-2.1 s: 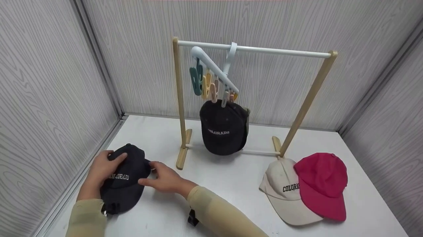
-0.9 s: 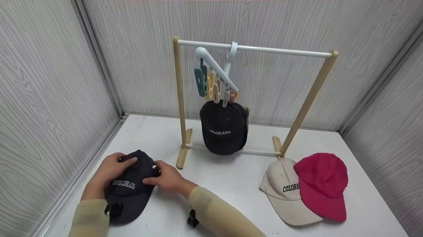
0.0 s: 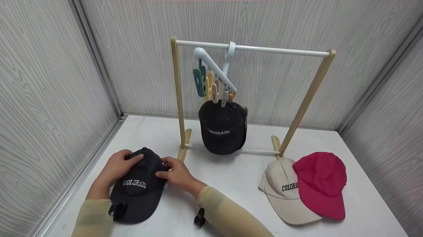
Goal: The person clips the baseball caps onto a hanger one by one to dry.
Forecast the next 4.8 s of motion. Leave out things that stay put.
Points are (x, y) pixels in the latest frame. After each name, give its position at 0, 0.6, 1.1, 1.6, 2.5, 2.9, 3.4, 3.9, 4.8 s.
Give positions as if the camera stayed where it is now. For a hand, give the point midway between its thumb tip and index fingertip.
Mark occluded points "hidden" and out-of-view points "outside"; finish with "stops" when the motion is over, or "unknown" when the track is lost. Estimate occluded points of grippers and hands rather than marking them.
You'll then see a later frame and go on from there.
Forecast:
dark navy Colorado baseball cap: (138, 184) (148, 182) (160, 178) (171, 173) (189, 169) (196, 167) (203, 163) (205, 163) (206, 165)
left hand: (138, 154) (147, 151) (154, 148) (163, 144) (178, 142) (186, 141) (194, 140) (197, 139) (200, 141)
right hand: (154, 164) (164, 161) (175, 154) (185, 149) (203, 145) (210, 143) (218, 140) stops

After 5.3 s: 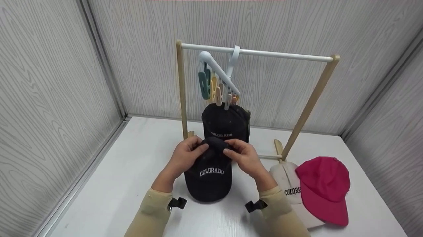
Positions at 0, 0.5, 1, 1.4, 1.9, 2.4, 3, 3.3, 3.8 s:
dark navy Colorado baseball cap: (210, 170) (210, 170) (210, 169) (211, 166) (211, 160) (212, 151) (214, 142) (214, 140) (213, 137)
left hand: (203, 144) (203, 145) (203, 145) (204, 144) (204, 137) (204, 126) (205, 114) (204, 111) (204, 109)
right hand: (221, 145) (221, 143) (221, 143) (222, 142) (222, 137) (224, 127) (224, 116) (224, 113) (222, 109)

